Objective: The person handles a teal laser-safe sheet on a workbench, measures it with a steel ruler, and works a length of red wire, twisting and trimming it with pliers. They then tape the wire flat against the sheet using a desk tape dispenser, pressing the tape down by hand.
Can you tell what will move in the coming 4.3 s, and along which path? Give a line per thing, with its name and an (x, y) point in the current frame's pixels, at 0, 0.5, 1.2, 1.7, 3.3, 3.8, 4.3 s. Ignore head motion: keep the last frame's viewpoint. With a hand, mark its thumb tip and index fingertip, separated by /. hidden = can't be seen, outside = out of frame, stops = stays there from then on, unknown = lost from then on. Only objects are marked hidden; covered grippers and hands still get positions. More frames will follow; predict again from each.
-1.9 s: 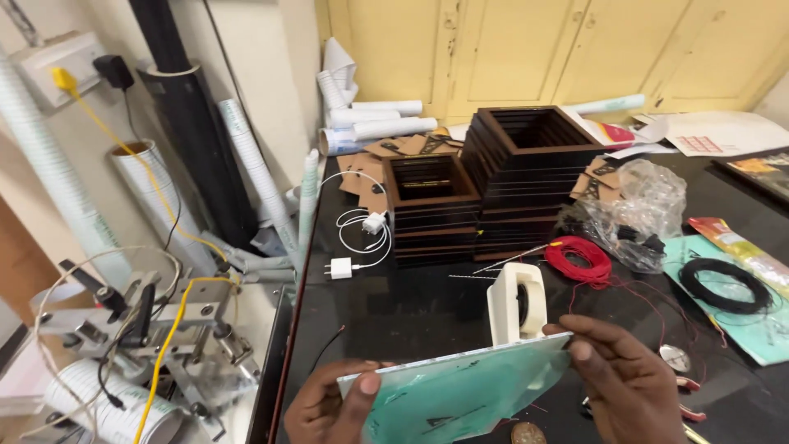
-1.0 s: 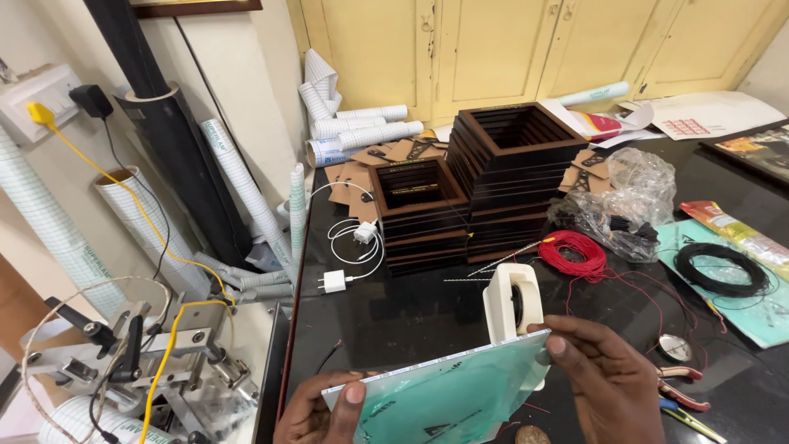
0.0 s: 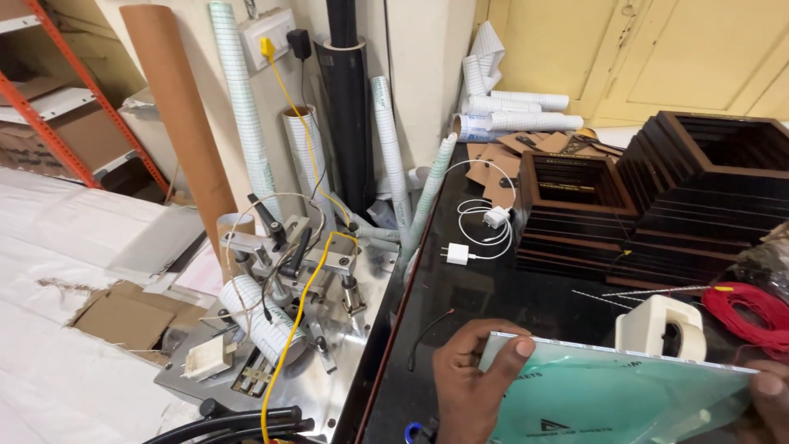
teal film-covered sheet: (610, 401) (599, 391) (632, 377) (676, 369) (590, 363) (628, 390) (565, 370)
left hand: (525, 339)/(521, 335) (515, 323)/(511, 319) (491, 323)/(479, 320) (460, 316)/(448, 312) (538, 304)/(540, 305) (549, 316)/(547, 316) (494, 303)/(486, 294)
right hand: (763, 365)/(746, 376) (727, 380)/(738, 368) (727, 399)/(746, 368) (722, 389)/(732, 357) unknown

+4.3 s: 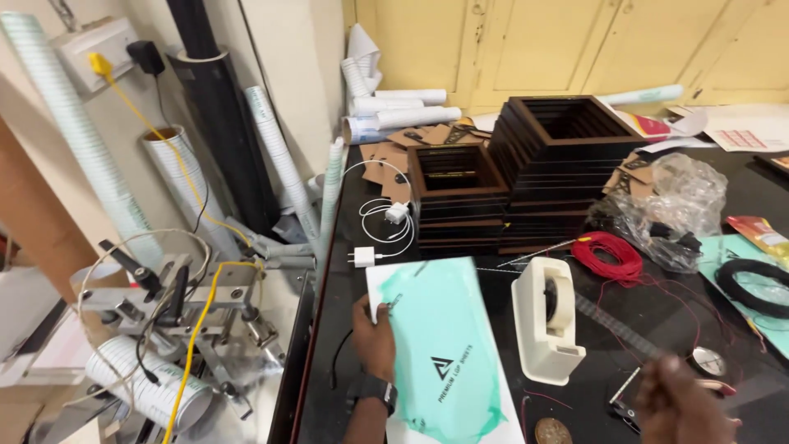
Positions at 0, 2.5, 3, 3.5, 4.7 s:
teal film-covered sheet: (441, 355) (461, 339) stops
thin metal strip: (623, 333) (488, 342) stops
length of thin black wire: hidden (734, 335) (714, 365) (663, 392) (512, 308)
right hand: (673, 364)/(659, 365) (742, 348)/(736, 338) (733, 346)/(720, 348) (677, 356)/(673, 345) (508, 243)/(504, 242)

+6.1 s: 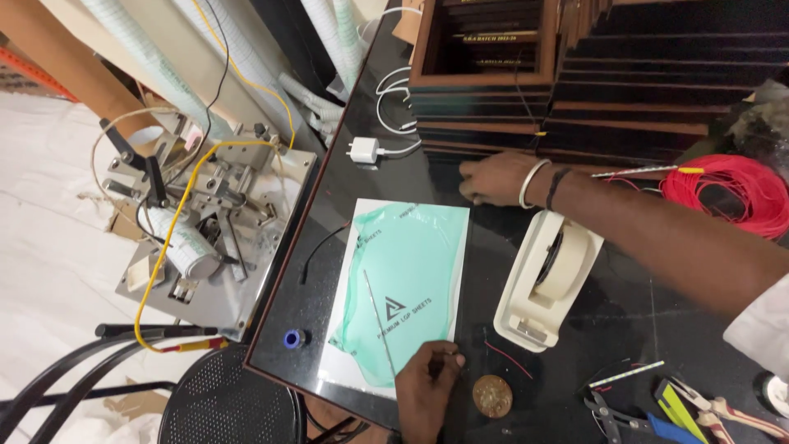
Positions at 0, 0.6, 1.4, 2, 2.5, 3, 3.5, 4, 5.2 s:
length of thin black wire: (466, 274) (464, 279) (459, 282) (460, 283) (455, 283) (465, 273) outside outside outside
blue-handled wire cutters: (629, 422) (629, 422) (629, 422) (629, 422) (629, 422) (629, 422) (629, 422) (629, 422) outside
left hand: (458, 358)/(451, 350) (464, 371)/(454, 357) (454, 377)/(443, 353) (455, 365)/(445, 354) (449, 371)/(438, 353) (413, 321)/(405, 312) outside outside outside
right hand: (477, 202)/(481, 197) (479, 207)/(482, 203) (475, 209)/(479, 205) (475, 210)/(479, 205) (470, 210)/(472, 207) (496, 214)/(495, 206) outside outside/(688, 439) outside/(623, 443)

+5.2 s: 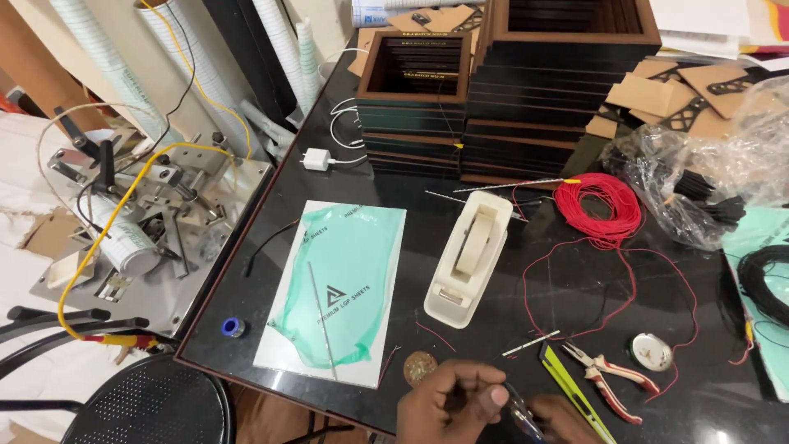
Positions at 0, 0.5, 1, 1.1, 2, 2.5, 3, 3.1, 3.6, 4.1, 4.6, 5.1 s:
length of red wire: (610, 296) (610, 296) (610, 296) (610, 296) (610, 296) (610, 296) (610, 296) (610, 296) (610, 296) (610, 296) (610, 296) (613, 279)
length of thin black wire: (505, 386) (507, 395) (512, 411) (512, 412) (513, 437) (512, 420) (497, 395) (496, 392) (494, 387) (507, 378) (498, 374) (505, 379)
blue-handled wire cutters: (528, 417) (522, 425) (523, 441) (523, 442) outside outside (551, 425) (552, 422) (606, 407) stops
left hand: (501, 387)/(495, 379) (511, 408)/(500, 381) (513, 418)/(507, 388) (510, 418)/(507, 388) (510, 443)/(508, 438) (515, 428)/(519, 420) (497, 402)/(502, 375) (498, 403)/(499, 373) (495, 400)/(489, 367) (504, 389)/(496, 341) (486, 377)/(486, 353) (498, 383)/(501, 370)
right hand: (527, 436)/(523, 405) (524, 435)/(518, 414) outside/(515, 423) outside/(514, 423) outside/(511, 439) outside outside/(535, 386) outside/(532, 388) (530, 350)/(539, 335) (597, 373)/(582, 338) (672, 348)/(678, 345) (716, 358)/(718, 344)

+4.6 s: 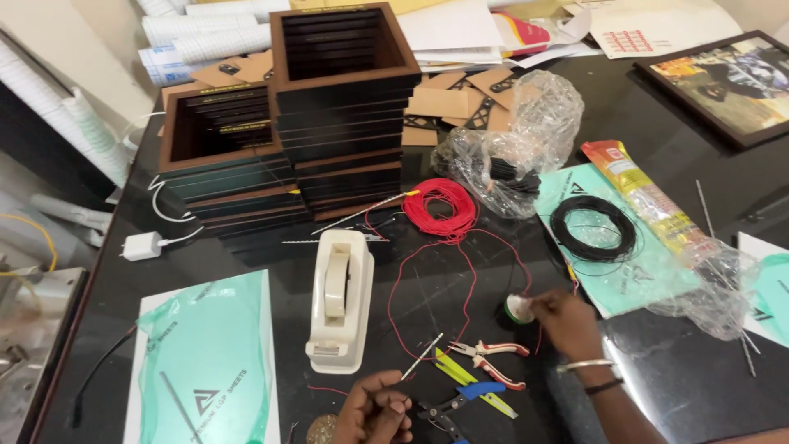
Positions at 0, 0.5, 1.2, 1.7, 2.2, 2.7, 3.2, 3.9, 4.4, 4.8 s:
length of red wire: (459, 284) (454, 279) (427, 312) (399, 343) (411, 353) (423, 353) (490, 312) (421, 336) (415, 364) (416, 367)
length of thin black wire: (409, 392) (414, 396) (442, 387) (419, 376) (422, 360) (419, 350) (502, 383) hidden hidden hidden
left hand: (400, 401)/(394, 376) (409, 404)/(409, 388) (439, 379)/(439, 373) (404, 347)/(405, 344) (374, 280)/(378, 275) (367, 253)/(368, 251) (421, 344)/(404, 320) (433, 424)/(431, 409) (432, 428)/(422, 415) (438, 434)/(425, 421)
right hand: (533, 304)/(537, 300) (559, 302)/(558, 290) (463, 426)/(456, 409) (454, 441)/(438, 443) (475, 443)/outside outside (510, 384)/(490, 379) (458, 425)/(458, 397) (457, 426)/(450, 416) (462, 430)/(455, 425)

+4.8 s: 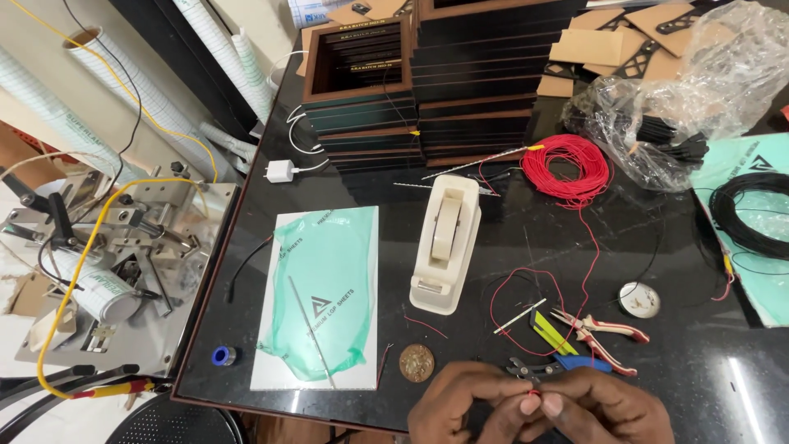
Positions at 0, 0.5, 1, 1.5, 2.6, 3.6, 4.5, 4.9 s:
length of red wire: (526, 321) (522, 318) (494, 416) (405, 392) (373, 400) (426, 437) outside outside
left hand: (529, 396)/(517, 381) (532, 400)/(522, 390) (454, 408)/(453, 396) (89, 431)/(109, 424) (166, 364)/(170, 355) unknown
right hand: (551, 403)/(543, 396) (546, 406)/(552, 399) (531, 424)/(537, 423) (594, 427)/(588, 406) (516, 415)/outside outside outside outside/(504, 443)

